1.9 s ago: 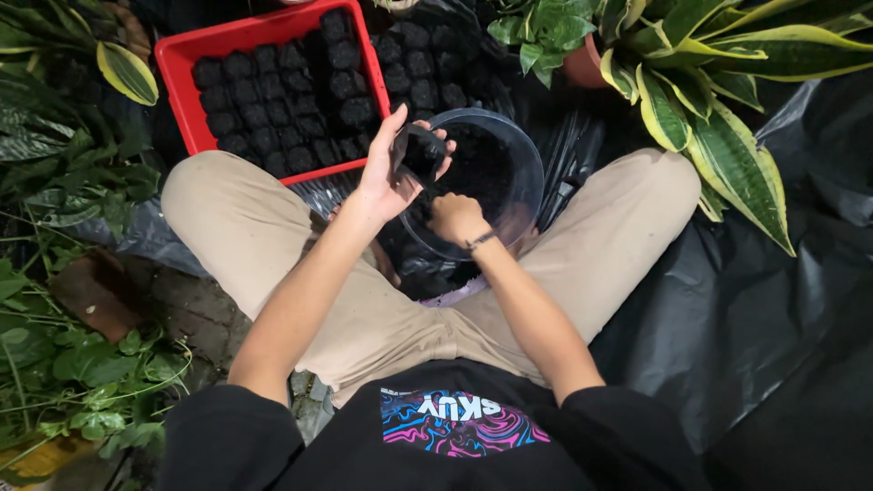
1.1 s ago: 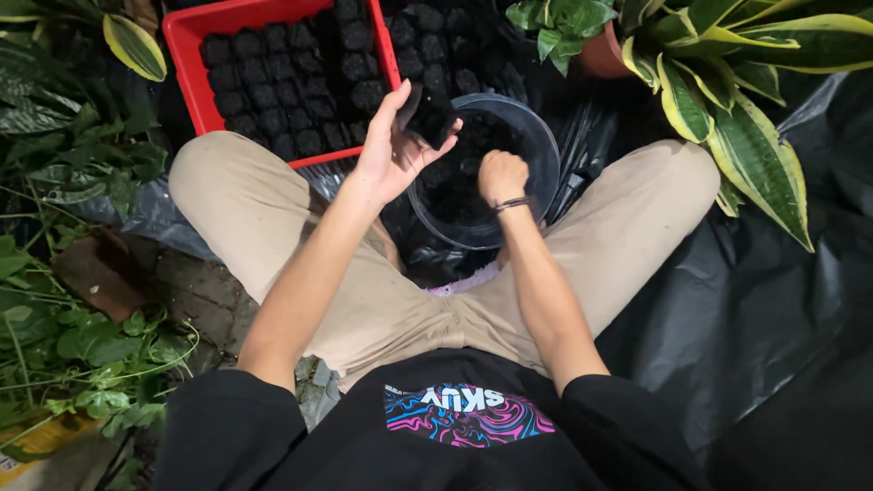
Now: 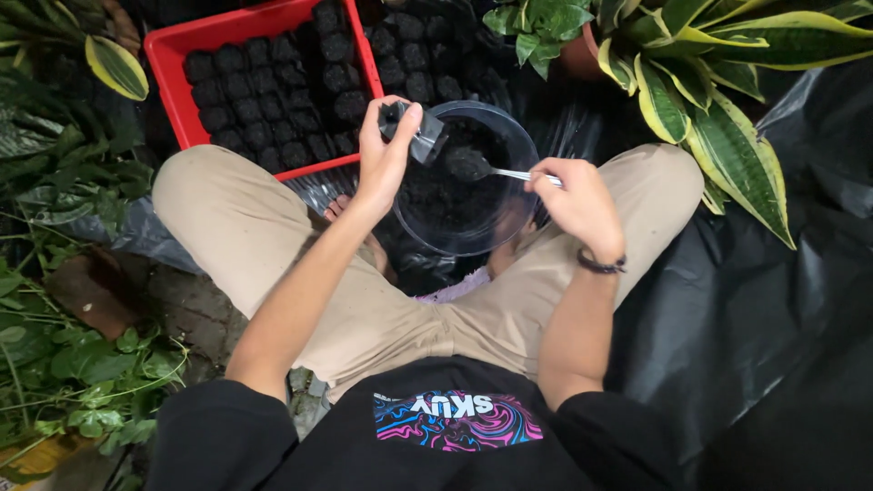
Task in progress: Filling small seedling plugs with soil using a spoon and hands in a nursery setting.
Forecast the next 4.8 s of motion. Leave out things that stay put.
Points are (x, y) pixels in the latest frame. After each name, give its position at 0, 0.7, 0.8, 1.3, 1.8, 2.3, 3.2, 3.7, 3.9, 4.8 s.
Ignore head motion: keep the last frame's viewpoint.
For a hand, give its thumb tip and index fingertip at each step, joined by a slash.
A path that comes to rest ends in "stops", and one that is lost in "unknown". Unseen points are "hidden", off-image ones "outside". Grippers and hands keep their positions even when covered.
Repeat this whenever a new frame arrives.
small black seedling bag: (413, 131) (450, 155) (452, 156) (450, 161) (449, 159) (453, 159) (450, 162) stops
metal spoon: (502, 172) (489, 171) (492, 171) (485, 161) (490, 167) (497, 159) stops
left hand: (423, 109)/(412, 103) (444, 126)/(443, 131) (441, 126)/(450, 139) (431, 127)/(458, 139) (431, 121)/(446, 132) (437, 139)/(438, 140) (436, 133)/(455, 132) (446, 146)/(461, 137) (443, 133)/(452, 140) (446, 134)/(460, 139)
right hand: (536, 181)/(526, 188) (503, 172)/(495, 165) (497, 170)/(490, 162) (510, 178)/(496, 173) (525, 162)/(508, 166) (538, 152)/(516, 155) (543, 147)/(521, 153) stops

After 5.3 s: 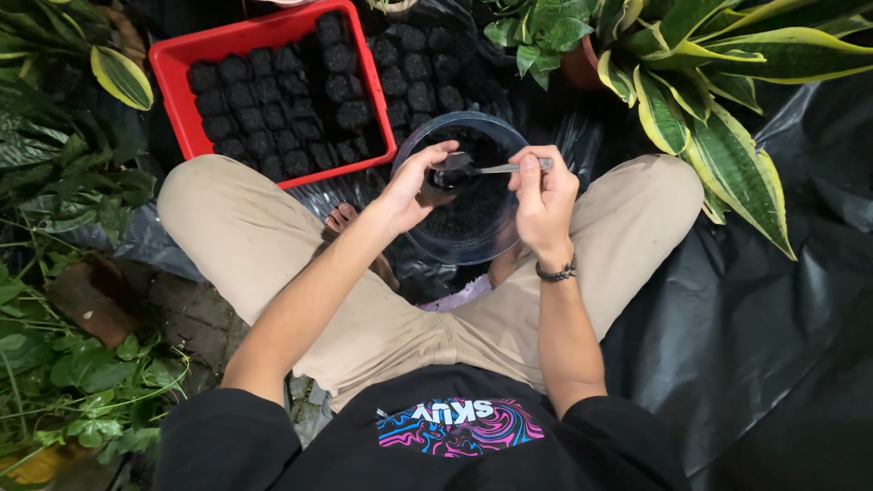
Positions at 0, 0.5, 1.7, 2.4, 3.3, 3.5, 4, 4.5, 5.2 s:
small black seedling bag: (450, 172) (449, 176) (449, 156) (447, 161) (423, 143) (428, 146) (445, 157) stops
metal spoon: (496, 169) (496, 166) (531, 151) hidden (478, 174) (502, 168) (528, 161) (475, 169) (494, 167)
left hand: (445, 149)/(455, 143) (447, 147)/(447, 146) (434, 136)/(444, 137) (427, 126)/(447, 136) (408, 119)/(418, 109) (411, 120)/(419, 108) (428, 138)/(436, 125) (424, 132)/(445, 131) (433, 134)/(449, 130)
right hand: (532, 154)/(513, 162) (533, 153)/(514, 161) (571, 135)/(553, 142) (470, 196)/(468, 199) (497, 151)/(484, 164) (541, 140)/(521, 154) (585, 143)/(559, 154) (487, 175)/(479, 171) (527, 158)/(507, 162)

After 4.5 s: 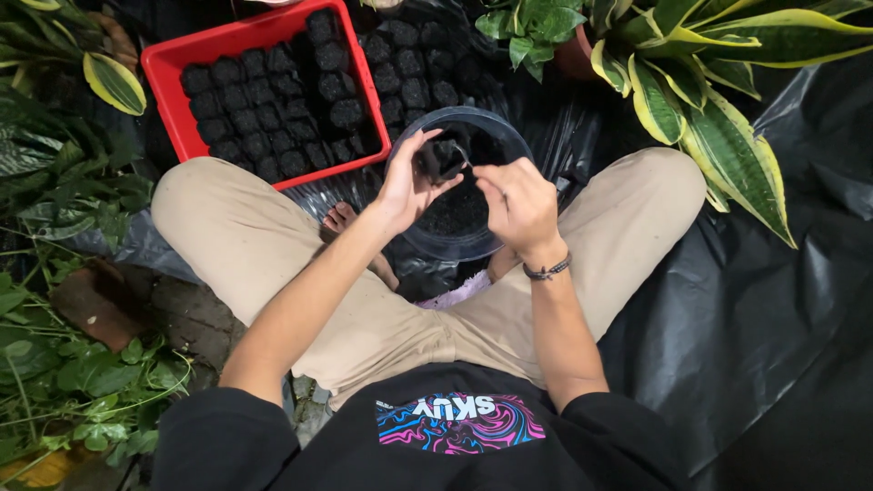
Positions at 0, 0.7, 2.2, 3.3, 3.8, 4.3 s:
metal spoon: (468, 166) (487, 164) stops
left hand: (417, 130)/(439, 129) (426, 132)/(443, 127) (435, 144)/(450, 139) (436, 142)/(445, 147) (430, 160)/(447, 141) (425, 149)/(435, 151)
right hand: (480, 171)/(472, 168) (519, 153)/(500, 158) stops

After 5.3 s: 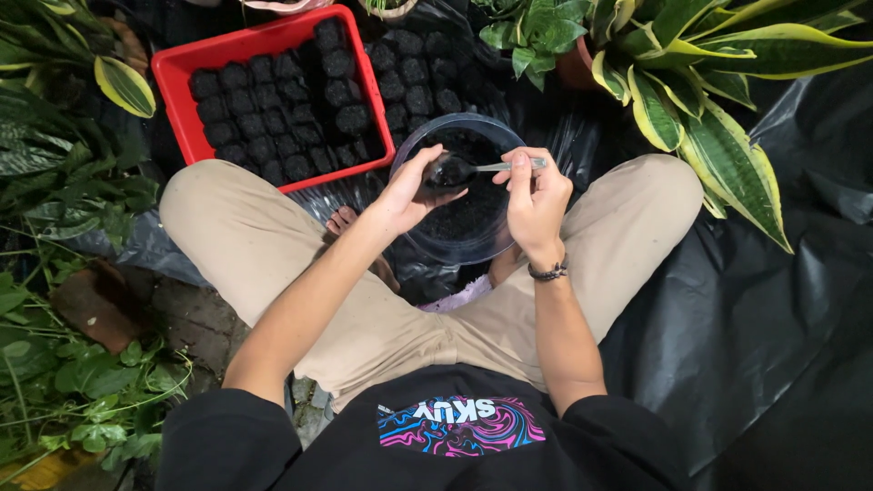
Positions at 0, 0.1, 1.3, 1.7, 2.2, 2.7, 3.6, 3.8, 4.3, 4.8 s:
small black seedling bag: (446, 175) (449, 178) (441, 172) (435, 155) (427, 153) (427, 146) (416, 148) (421, 149) (445, 154) (446, 156)
metal spoon: (488, 168) (492, 167) (561, 152) hidden hidden hidden (481, 170) (504, 167) (520, 154) (485, 161)
left hand: (440, 144)/(449, 149) (431, 158)/(438, 159) (425, 135)/(441, 136) (419, 135)/(438, 134) (411, 124)/(428, 124) (410, 128)/(426, 126) (412, 130)/(418, 116) (418, 130)/(423, 113) (431, 139)/(436, 128) (426, 142)/(432, 142)
right hand: (522, 153)/(504, 159) (525, 153)/(504, 159) (611, 150)/(587, 152) (490, 206)/(496, 214) (472, 184)/(478, 188) (448, 194)/(454, 194) (505, 146)/(488, 160) (551, 140)/(525, 153) (584, 150)/(549, 151) (507, 197)/(489, 176)

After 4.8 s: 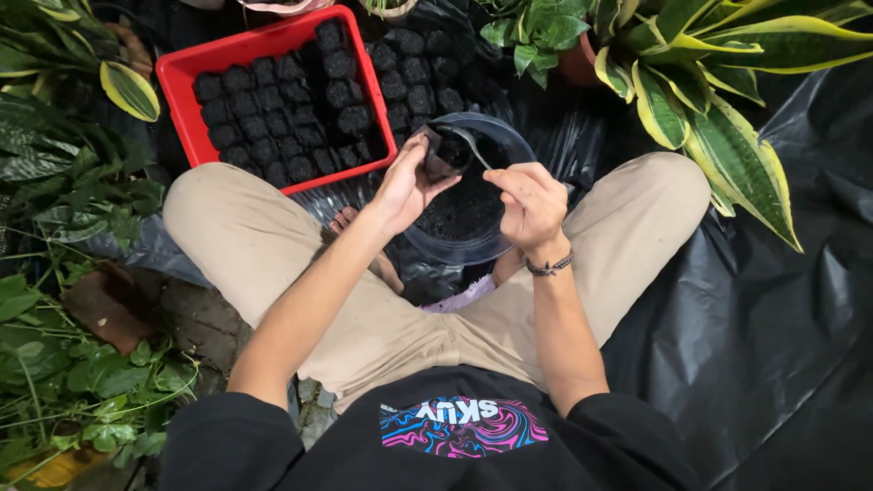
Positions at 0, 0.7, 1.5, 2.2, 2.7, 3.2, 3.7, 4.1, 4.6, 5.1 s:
small black seedling bag: (443, 154) (446, 161) (445, 168) (451, 174) (459, 175) (456, 167) (453, 159) (443, 163) (435, 162) (432, 152)
metal spoon: (480, 158) (497, 155) (495, 158) (497, 159) (503, 156) (498, 154) (490, 148) (480, 152) (514, 145) hidden
left hand: (423, 140)/(429, 140) (431, 138)/(437, 135) (435, 141)/(443, 142) (431, 147)/(453, 142) (449, 158)/(456, 162) (440, 139)/(442, 146) (439, 135)/(446, 132) (438, 135)/(445, 133) (419, 121)/(443, 135) (413, 116)/(437, 130)
right hand: (503, 194)/(485, 173) (548, 143)/(519, 149) (544, 140)/(517, 150) (546, 140)/(520, 151) (554, 133)/(526, 146) (551, 133)/(524, 144) (542, 126)/(518, 137) (526, 128)/(504, 142) (584, 127)/(551, 133) (483, 177)/(483, 185)

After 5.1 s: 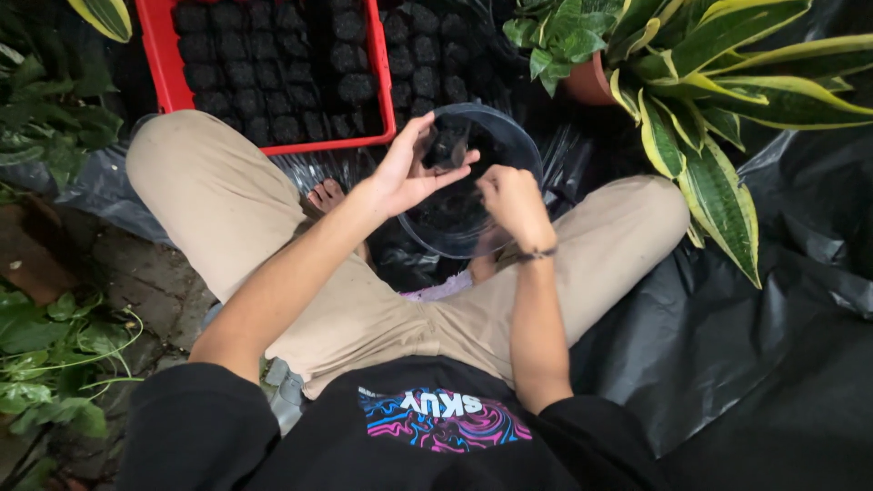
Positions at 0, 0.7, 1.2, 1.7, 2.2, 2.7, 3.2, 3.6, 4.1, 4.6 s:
small black seedling bag: (443, 150) (440, 143) (432, 134) (429, 114) (429, 128) (444, 138) (462, 159) (468, 173) (464, 172) (468, 180)
metal spoon: hidden hidden (451, 175) (432, 167) (454, 178) (523, 176) (531, 174) (508, 186) (552, 191) (542, 181)
left hand: (431, 111)/(450, 128) (430, 120)/(444, 120) (414, 105)/(423, 102) (407, 152)/(416, 88) (436, 166)/(431, 99) (441, 168)/(440, 103) (454, 191)/(464, 121) (482, 211)/(481, 146) (475, 203)/(473, 149) (476, 215)/(478, 161)
right hand: (485, 182)/(483, 190) (441, 214)/(445, 216) (463, 179)/(470, 187) (444, 193)/(446, 186) (473, 187)/(466, 189) (548, 180)/(540, 186) (555, 177)/(546, 189) (508, 207)/(505, 193) (606, 201)/(576, 194) (591, 171)/(566, 171)

